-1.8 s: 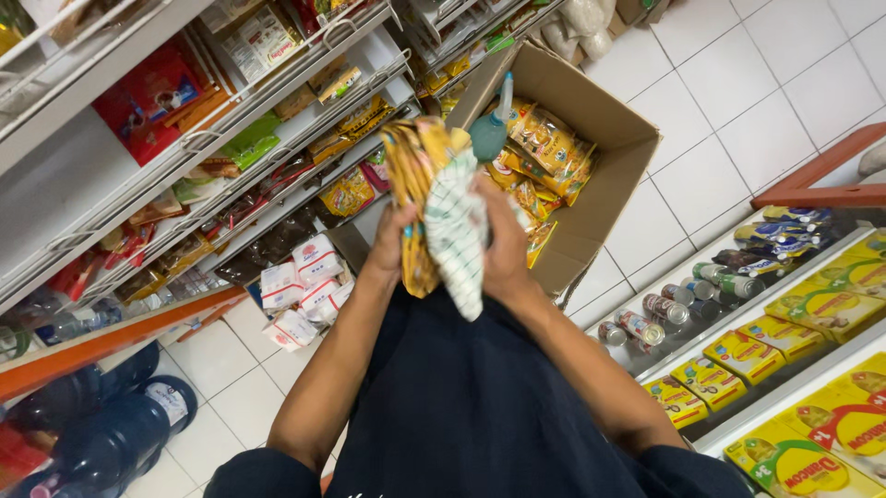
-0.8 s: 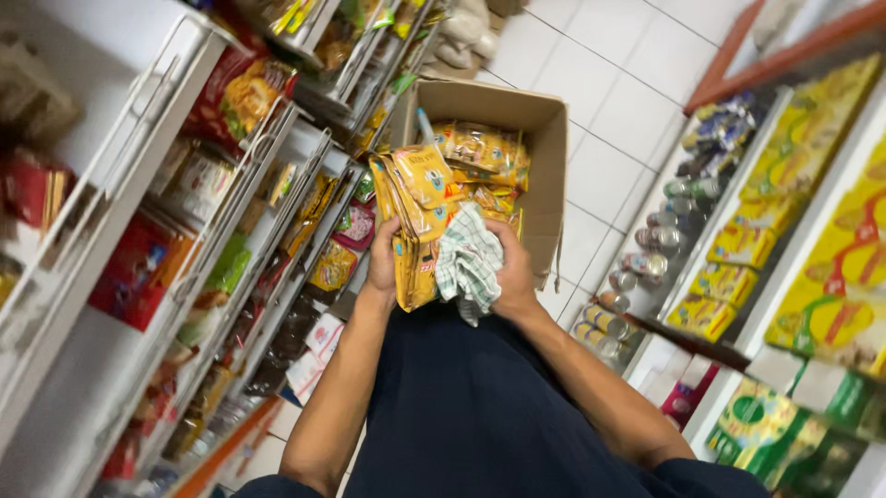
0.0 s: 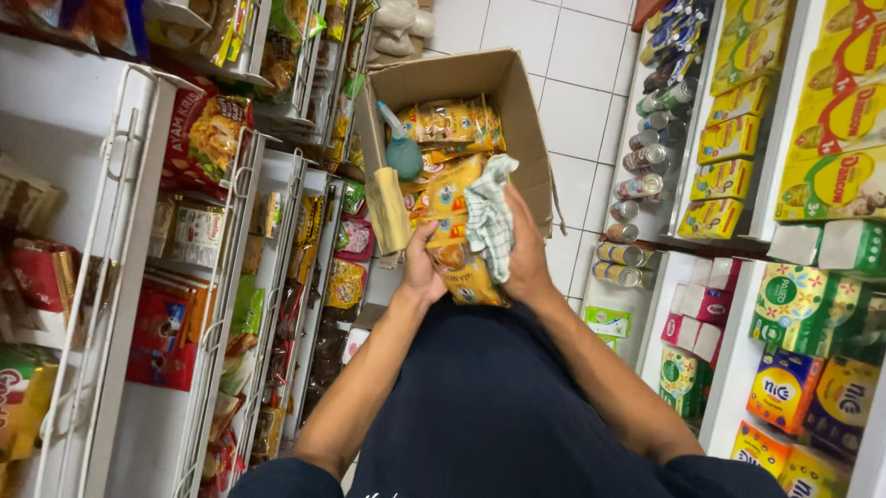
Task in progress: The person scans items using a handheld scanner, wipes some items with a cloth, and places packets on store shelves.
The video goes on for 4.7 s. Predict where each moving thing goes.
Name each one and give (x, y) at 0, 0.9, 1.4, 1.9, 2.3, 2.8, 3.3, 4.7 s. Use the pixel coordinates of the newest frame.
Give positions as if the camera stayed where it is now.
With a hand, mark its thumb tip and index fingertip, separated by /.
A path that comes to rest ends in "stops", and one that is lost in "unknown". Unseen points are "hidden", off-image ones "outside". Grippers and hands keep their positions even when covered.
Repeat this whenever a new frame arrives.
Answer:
stack of yellow coffee sachets: (458, 232) (502, 196) (501, 178) (490, 156) (490, 147) (383, 170) (205, 321) hidden
green and white checked cloth: (490, 214) (515, 202) (514, 169) (505, 133) (519, 120) (514, 151) stops
left hand: (433, 221)/(460, 204) (475, 185)/(498, 177) (467, 173)/(497, 163) (456, 150)/(497, 142) (445, 147)/(486, 127) (385, 203)/(325, 172) (279, 342)/(252, 363) unknown
right hand: (480, 233)/(499, 186) (549, 224)/(546, 190) (556, 179)/(550, 148) (532, 149)/(520, 123) (530, 127)/(530, 100) (451, 212)/(417, 160) (296, 257)/(242, 219) unknown

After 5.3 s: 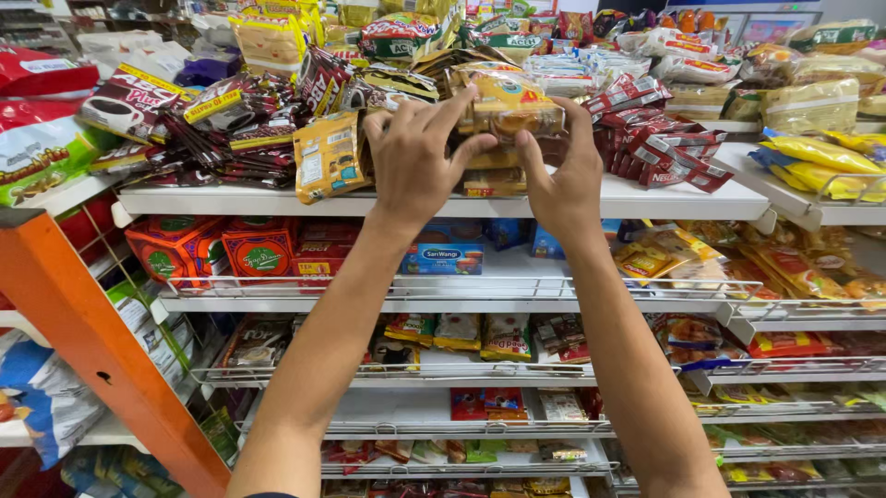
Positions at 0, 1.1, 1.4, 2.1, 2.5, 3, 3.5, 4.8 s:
stack of yellow coffee sachets: (505, 111) (490, 101) (499, 119) hidden hidden hidden hidden hidden
left hand: (500, 144)/(474, 86) (488, 134)/(469, 109) (544, 209)/(541, 180) outside outside outside outside outside
right hand: (523, 134)/(551, 100) (506, 148)/(529, 104) (569, 184)/(586, 149) outside outside outside outside outside

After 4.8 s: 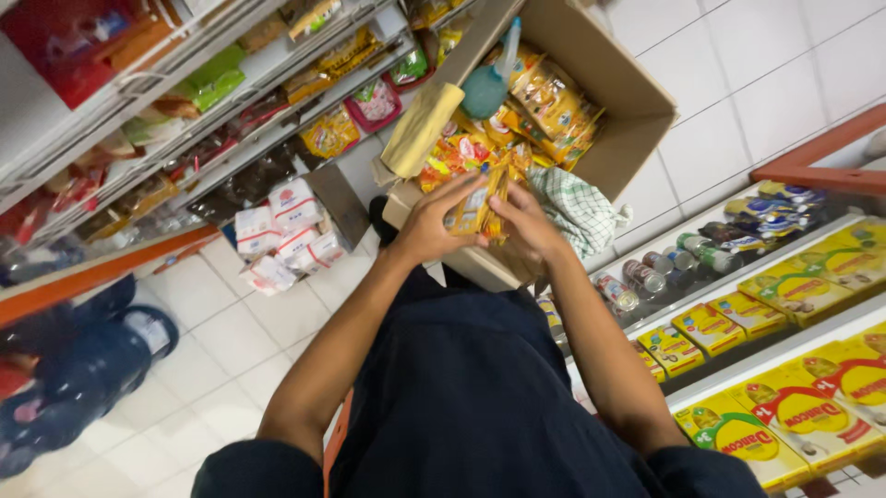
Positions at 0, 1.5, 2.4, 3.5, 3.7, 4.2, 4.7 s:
short strip of yellow sachets: (475, 205) (328, 217) (300, 217) (391, 254) (392, 255) (393, 243) (322, 255)
black handheld barcode scanner: hidden hidden hidden (431, 201) (435, 199) (449, 191) (426, 198)
left hand: (487, 245)/(482, 175) (328, 234)/(349, 171) (309, 275)/(323, 261) (388, 249)/(377, 220) (389, 251)/(380, 224) (390, 235)/(386, 208) (314, 248)/(317, 217)
right hand: (492, 199)/(481, 184) (380, 342)/(343, 308) (353, 232)/(323, 228) (428, 214)/(427, 192) (427, 213)/(426, 194) (450, 225)/(453, 188) (449, 221)/(444, 163)

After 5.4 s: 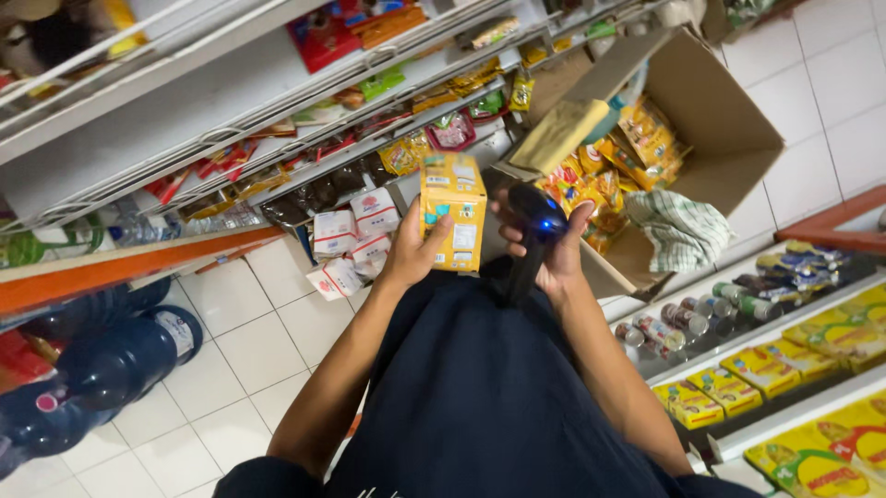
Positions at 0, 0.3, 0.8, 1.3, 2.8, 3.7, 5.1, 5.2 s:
short strip of yellow sachets: (453, 214) (426, 181) (429, 163) (427, 149) (444, 191) (405, 149) (441, 217) (434, 217)
black handheld barcode scanner: (533, 228) (504, 239) (487, 260) (469, 234) (512, 180) (442, 240) (519, 181) (508, 191)
left hand: (450, 216)/(448, 191) (435, 223)/(435, 210) (439, 215)/(442, 204) (435, 205)/(439, 185) (412, 175)/(425, 177) (392, 188)/(406, 171) (419, 201)/(413, 200) (409, 192)/(408, 191)
right hand: (597, 206)/(507, 193) (570, 210)/(480, 208) (538, 219)/(450, 235) (489, 254)/(427, 225) (470, 218)/(481, 183) (421, 284)/(427, 264) (477, 209)/(490, 177) (469, 219)/(481, 186)

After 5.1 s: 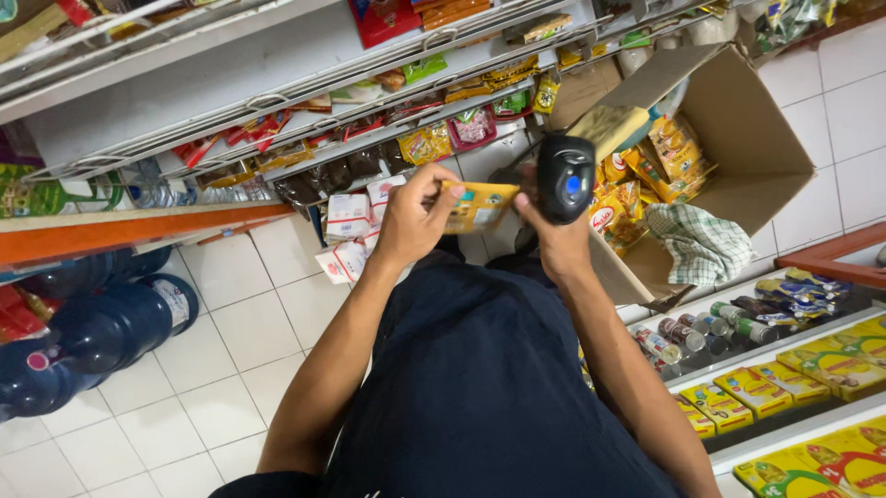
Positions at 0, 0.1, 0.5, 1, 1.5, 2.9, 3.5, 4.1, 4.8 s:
short strip of yellow sachets: (479, 206) (472, 205) (485, 174) (499, 237) (476, 239) (474, 205) (490, 172) (490, 145) (484, 139)
black handheld barcode scanner: (563, 178) (550, 187) (559, 178) (545, 176) (536, 181) (525, 205) (566, 180) (534, 211) (491, 235)
left hand: (461, 187)/(453, 185) (452, 176)/(449, 175) (463, 185)/(471, 169) (478, 233)/(484, 218) (480, 232)/(480, 207) (462, 165)/(437, 177) (484, 229)/(483, 178) (482, 202)/(479, 158) (480, 195)/(475, 155)
right hand: (517, 202)/(533, 171) (507, 211)/(522, 179) (515, 200)/(527, 178) (515, 196)/(516, 182) (498, 217)/(508, 191) (517, 208)/(501, 200) (519, 200)/(534, 177) (496, 223)/(531, 193) (461, 260)/(472, 247)

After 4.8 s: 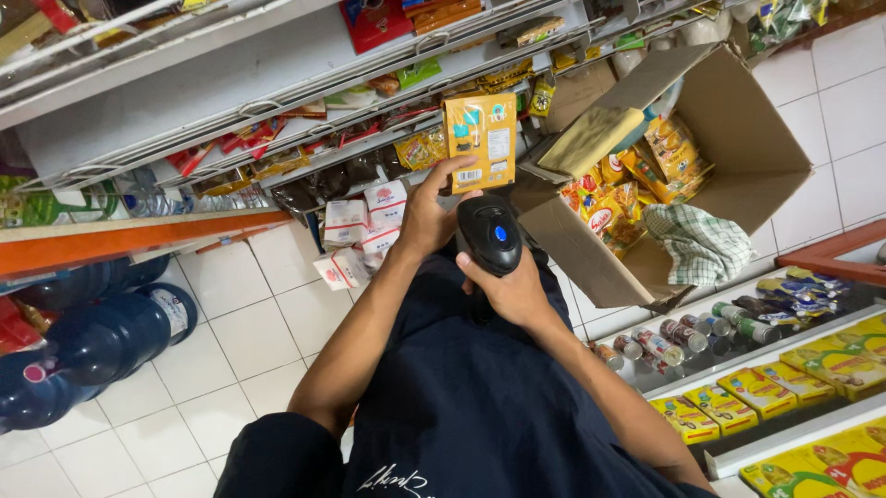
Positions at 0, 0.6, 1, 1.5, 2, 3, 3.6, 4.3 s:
short strip of yellow sachets: (480, 141) (485, 198) (498, 198) (453, 135) (452, 142) (463, 164) (446, 149) (504, 160)
black handheld barcode scanner: (490, 235) (559, 188) (581, 164) (490, 213) (495, 217) (537, 173) (471, 224) (552, 207)
left hand: (479, 196)/(472, 158) (475, 184)/(479, 169) (484, 205)/(482, 172) (436, 151)/(437, 135) (428, 152)/(417, 129) (452, 177)/(457, 166) (437, 167)/(434, 145) (497, 178)/(493, 158)
right hand: (461, 260)/(472, 248) (510, 205)/(523, 200) (530, 182)/(544, 171) (463, 244)/(474, 234) (465, 246)/(478, 234) (498, 188)/(516, 175) (450, 259)/(462, 247) (523, 227)/(531, 216)

